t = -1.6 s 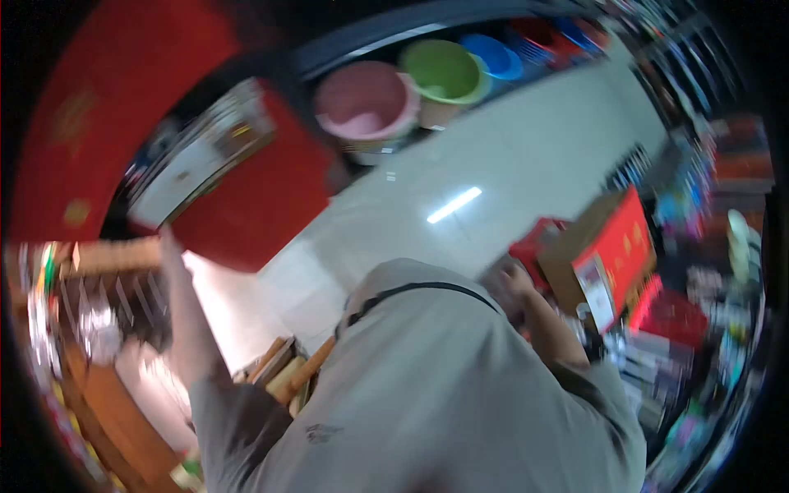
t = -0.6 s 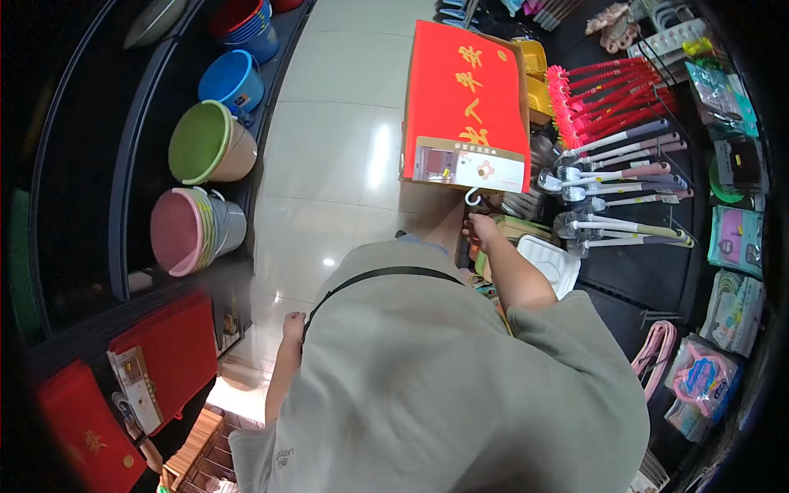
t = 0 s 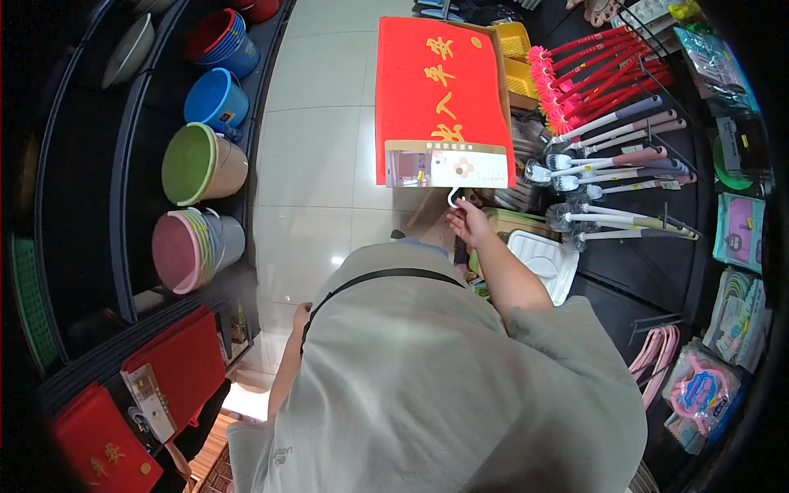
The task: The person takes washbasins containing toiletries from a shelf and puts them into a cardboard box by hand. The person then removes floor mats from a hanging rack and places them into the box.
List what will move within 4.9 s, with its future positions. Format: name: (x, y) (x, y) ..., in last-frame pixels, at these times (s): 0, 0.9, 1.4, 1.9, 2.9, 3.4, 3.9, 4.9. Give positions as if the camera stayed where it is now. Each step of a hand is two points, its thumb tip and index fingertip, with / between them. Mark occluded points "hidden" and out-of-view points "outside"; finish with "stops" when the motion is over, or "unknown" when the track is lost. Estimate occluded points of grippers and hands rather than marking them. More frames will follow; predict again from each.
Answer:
red floor mat with gold characters and hanger card: (443, 101) (431, 56) (204, 85) (183, 274) (207, 303) (228, 288) (272, 291) (267, 315)
left hand: (317, 307)/(309, 305) (301, 339)/(302, 339) (327, 366)/(329, 366) (244, 381)/(240, 377) (194, 396)/(188, 390) (201, 409)/(194, 400) (230, 410)/(219, 386) (230, 409)/(214, 387)
right hand: (458, 201)/(454, 203) outside unknown

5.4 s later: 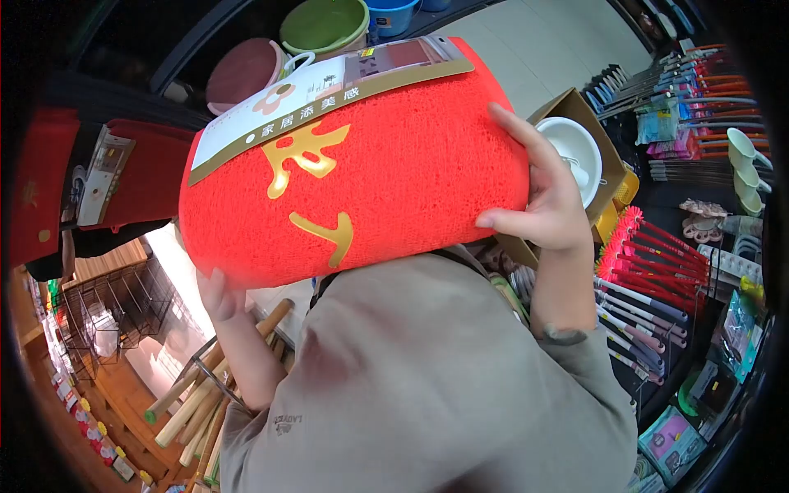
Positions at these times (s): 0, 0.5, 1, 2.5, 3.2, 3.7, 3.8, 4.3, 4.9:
left hand: (214, 269)/(206, 229) (217, 271)/(215, 233) (217, 268)/(217, 231) (225, 255)/(227, 220) (225, 260)/(222, 224) (224, 261)/(222, 225) (220, 255)/(219, 221) (218, 255)/(209, 224) (228, 278)/(211, 244)
right hand: (480, 215)/(501, 109) (471, 236)/(471, 161) (460, 215)/(463, 172) (477, 184)/(489, 160) (477, 187)/(486, 161) (484, 182)/(493, 159) (493, 178)/(505, 150) (494, 161)/(524, 99) (504, 161)/(493, 129)

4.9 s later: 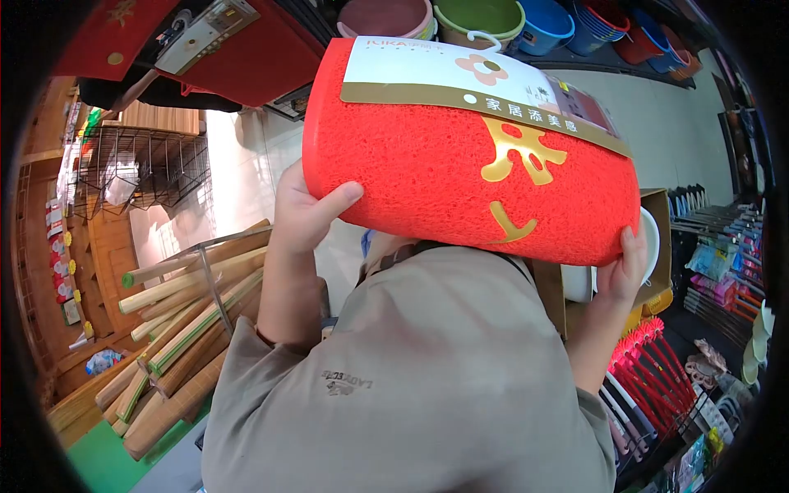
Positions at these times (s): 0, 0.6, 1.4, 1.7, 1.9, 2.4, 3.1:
red floor mat with gold characters and hanger card: (499, 203) (503, 207) (417, 132) (289, 91) (303, 93) (286, 87) (265, 74)
left hand: (353, 188)/(348, 144) (375, 189)/(345, 126) (305, 136)/(279, 110) (235, 107)/(220, 93) (242, 108)/(225, 95) (232, 113)/(218, 106) (221, 100)/(210, 93)
right hand: (627, 227)/(623, 196) (608, 240)/(628, 205) (542, 147)/(570, 119) (410, 83)/(437, 41) (403, 69)/(427, 32) (342, 42)/(355, 16) (310, 34)/(318, 19)

